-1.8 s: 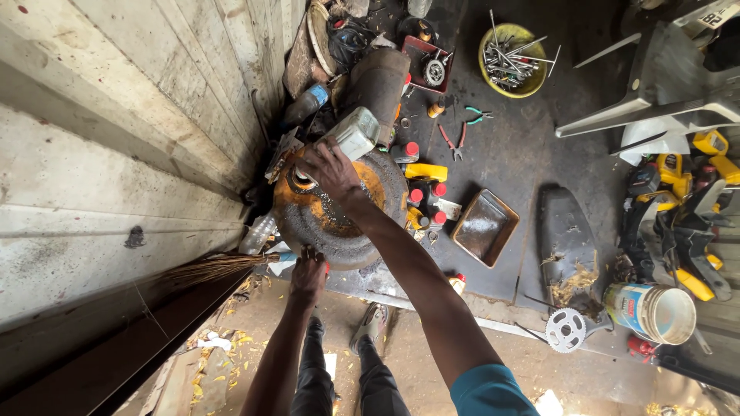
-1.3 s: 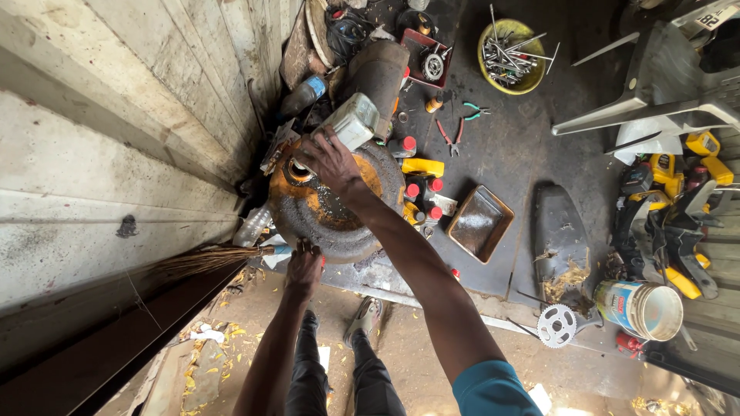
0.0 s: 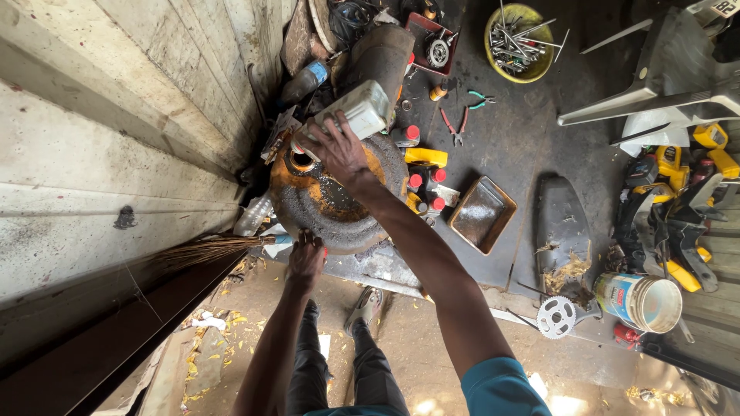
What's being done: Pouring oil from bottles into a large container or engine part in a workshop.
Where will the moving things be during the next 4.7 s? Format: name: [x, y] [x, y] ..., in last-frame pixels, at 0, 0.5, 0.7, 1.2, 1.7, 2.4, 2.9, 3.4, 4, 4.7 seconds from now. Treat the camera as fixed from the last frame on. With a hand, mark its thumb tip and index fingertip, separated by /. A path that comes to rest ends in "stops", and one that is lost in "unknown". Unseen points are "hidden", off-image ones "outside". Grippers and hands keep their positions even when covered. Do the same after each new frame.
grey Castrol oil bottle: [350, 117] [351, 142] [345, 145] [377, 162] [359, 170] [402, 174] [612, 271] [663, 351] [645, 323] [377, 224]
small red bottle cap: [323, 253] [321, 249] [320, 250] [315, 248] [300, 156] [317, 133] [324, 196] [365, 185] [354, 193] [335, 226]
left hand: [324, 257]/[316, 239] [328, 255]/[308, 233] [330, 257]/[313, 232] [325, 256]/[316, 237] [315, 162]/[300, 144] [335, 148]/[323, 123] [328, 207]/[326, 192] [369, 196]/[368, 180] [358, 200]/[357, 185] [362, 244]/[357, 211]
right hand: [335, 146]/[296, 135] [334, 165]/[304, 138] [348, 156]/[321, 128] [374, 181]/[364, 143] [365, 196]/[376, 150] [391, 203]/[422, 162] [589, 287]/[673, 323] [597, 308]/[680, 347] [570, 282]/[657, 301] [384, 253]/[401, 196]

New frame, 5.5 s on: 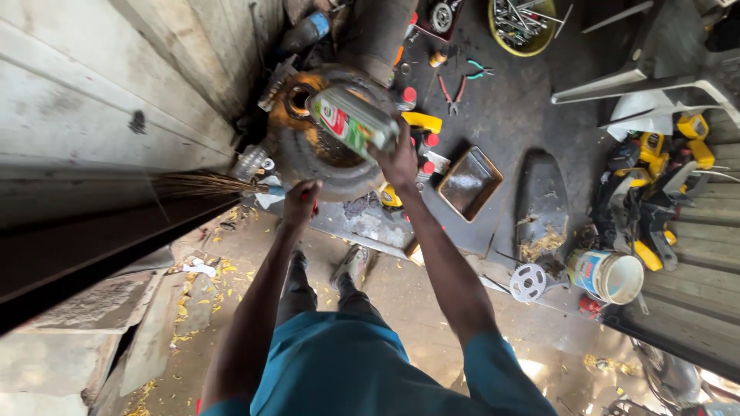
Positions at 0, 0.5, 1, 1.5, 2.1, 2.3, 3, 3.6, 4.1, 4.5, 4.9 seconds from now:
grey Castrol oil bottle: [353, 121] [350, 108] [340, 97] [345, 97] [348, 94] [345, 94] [359, 143] [410, 186] [454, 213] [509, 236] [482, 232]
small red bottle cap: [314, 208] hidden hidden hidden hidden hidden hidden [362, 138] [407, 157] [428, 166] [444, 173]
left hand: [320, 183]/[321, 190] [321, 199]/[317, 199] [322, 200]/[312, 199] [325, 205]/[317, 203] [323, 207]/[316, 204] [323, 207]/[315, 205] [276, 135]/[267, 130] [365, 131]/[363, 128] [426, 146]/[430, 136] unknown
right hand: [368, 145]/[399, 111] [348, 122]/[365, 82] [342, 112]/[353, 79] [335, 108]/[340, 71] [335, 116]/[338, 72] [330, 113]/[336, 68] [405, 167]/[410, 161] [458, 230]/[454, 220] [510, 260]/[505, 252] [541, 278]/[538, 271] [535, 290]/[534, 285]

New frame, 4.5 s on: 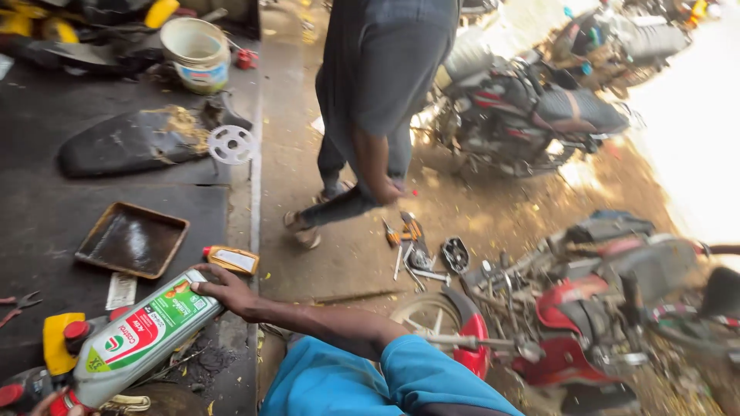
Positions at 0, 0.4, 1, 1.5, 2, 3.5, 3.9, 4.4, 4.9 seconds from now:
grey Castrol oil bottle: [145, 335] [157, 331] [172, 315] [144, 314] [166, 357] [141, 373] [130, 395] [133, 391] [140, 392]
small red bottle cap: outside [76, 393] [61, 381] [46, 370] outside outside outside outside outside
right hand: [194, 286]/[191, 270] [212, 283]/[211, 266] [225, 272]/[223, 258] [209, 275]/[200, 254] [216, 305]/[200, 285] [192, 308]/[169, 294] [183, 329]/[161, 304] [180, 327]/[159, 315] [187, 320]/[169, 315]

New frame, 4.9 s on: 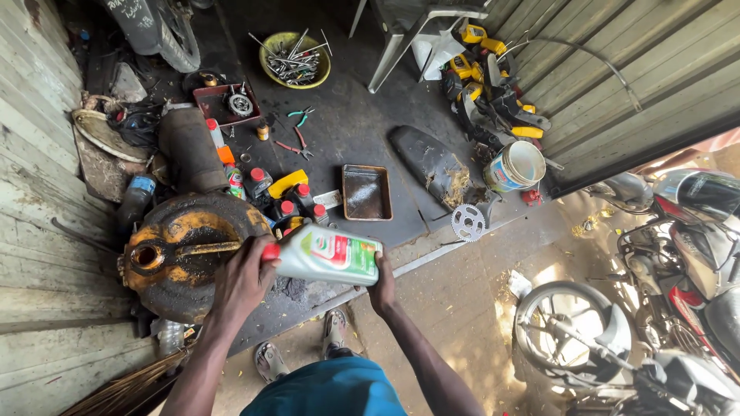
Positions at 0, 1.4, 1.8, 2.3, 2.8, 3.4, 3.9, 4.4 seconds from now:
grey Castrol oil bottle: [327, 255] [317, 258] [324, 261] [322, 294] [371, 267] [381, 212] [372, 215] [374, 217]
small red bottle cap: [271, 252] [249, 259] [263, 264] [317, 298] [368, 225] [387, 191] [377, 201] [379, 201]
left hand: [275, 258]/[270, 240] [248, 258]/[250, 258] [265, 269]/[261, 259] [316, 318]/[303, 296] [365, 299]/[356, 272] [297, 323]/[278, 308] [286, 336]/[268, 318] [290, 329]/[269, 312]
right hand: [382, 254]/[374, 240] [374, 255]/[370, 234] [377, 254]/[371, 234] [337, 319]/[336, 275] [375, 300]/[364, 267] [390, 233]/[398, 214] [387, 239]/[393, 221] [388, 242]/[400, 232]

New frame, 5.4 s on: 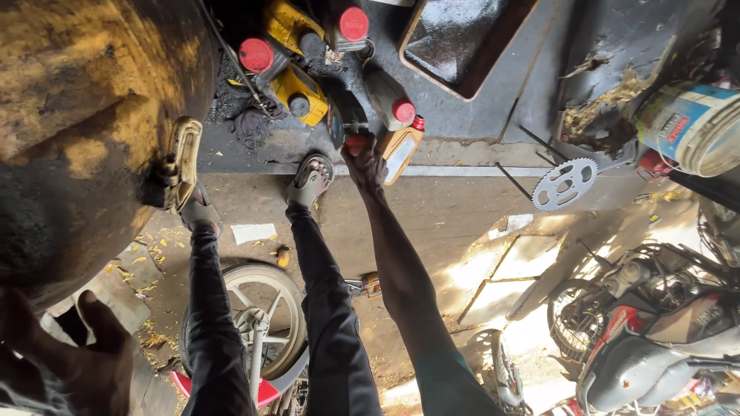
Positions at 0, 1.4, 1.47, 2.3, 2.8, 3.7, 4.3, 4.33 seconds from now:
dark grey Motul oil bottle: hidden hidden hidden hidden outside [370, 14] [345, 256] [343, 259]
wide red bottle cap: hidden hidden hidden hidden outside [426, 36] [403, 305] [405, 308]
dark grey bottle with red cap: [349, 25] [349, 25] [349, 25] [354, 36] [355, 66] stops
left hand: [85, 320]/[13, 308] [106, 315]/[49, 308] [107, 314]/[51, 307] [107, 315]/[48, 308] [124, 320]/[70, 315] [133, 329]/[74, 329] [316, 367]/[297, 307] [320, 385]/[309, 322]
right hand: [342, 146]/[367, 133] [314, 103]/[344, 78] [317, 97]/[347, 73] [357, 47]/[383, 26] outside [402, 52]/[432, 11] outside outside

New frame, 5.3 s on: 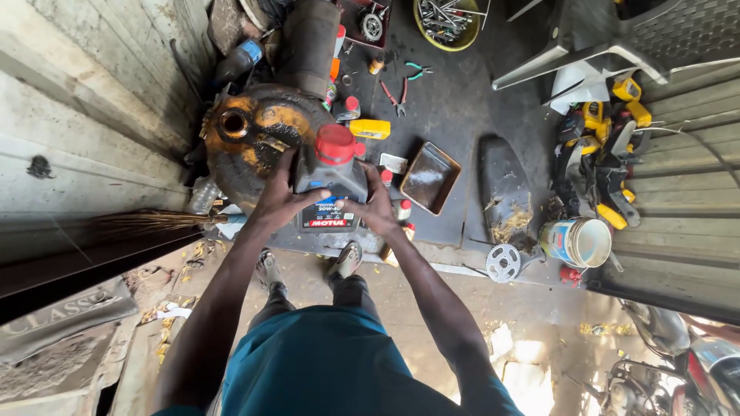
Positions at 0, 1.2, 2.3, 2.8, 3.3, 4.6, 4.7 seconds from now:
dark grey Motul oil bottle: [330, 185] [339, 193] [344, 208] [353, 199] [361, 172] [302, 114] [302, 113]
wide red bottle cap: [335, 143] [321, 171] [277, 183] [264, 187] [261, 197] hidden hidden
left hand: [328, 195]/[308, 150] [332, 194]/[322, 155] [279, 159]/[275, 169] [256, 163]/[260, 175] [252, 175]/[257, 184] [254, 253]/[255, 263] [256, 252]/[257, 262]
right hand: [335, 207]/[351, 164] [333, 214]/[360, 182] [339, 225]/[362, 194] [357, 213]/[397, 194] [342, 193]/[384, 158] [315, 136]/[324, 98] [315, 136]/[324, 97]

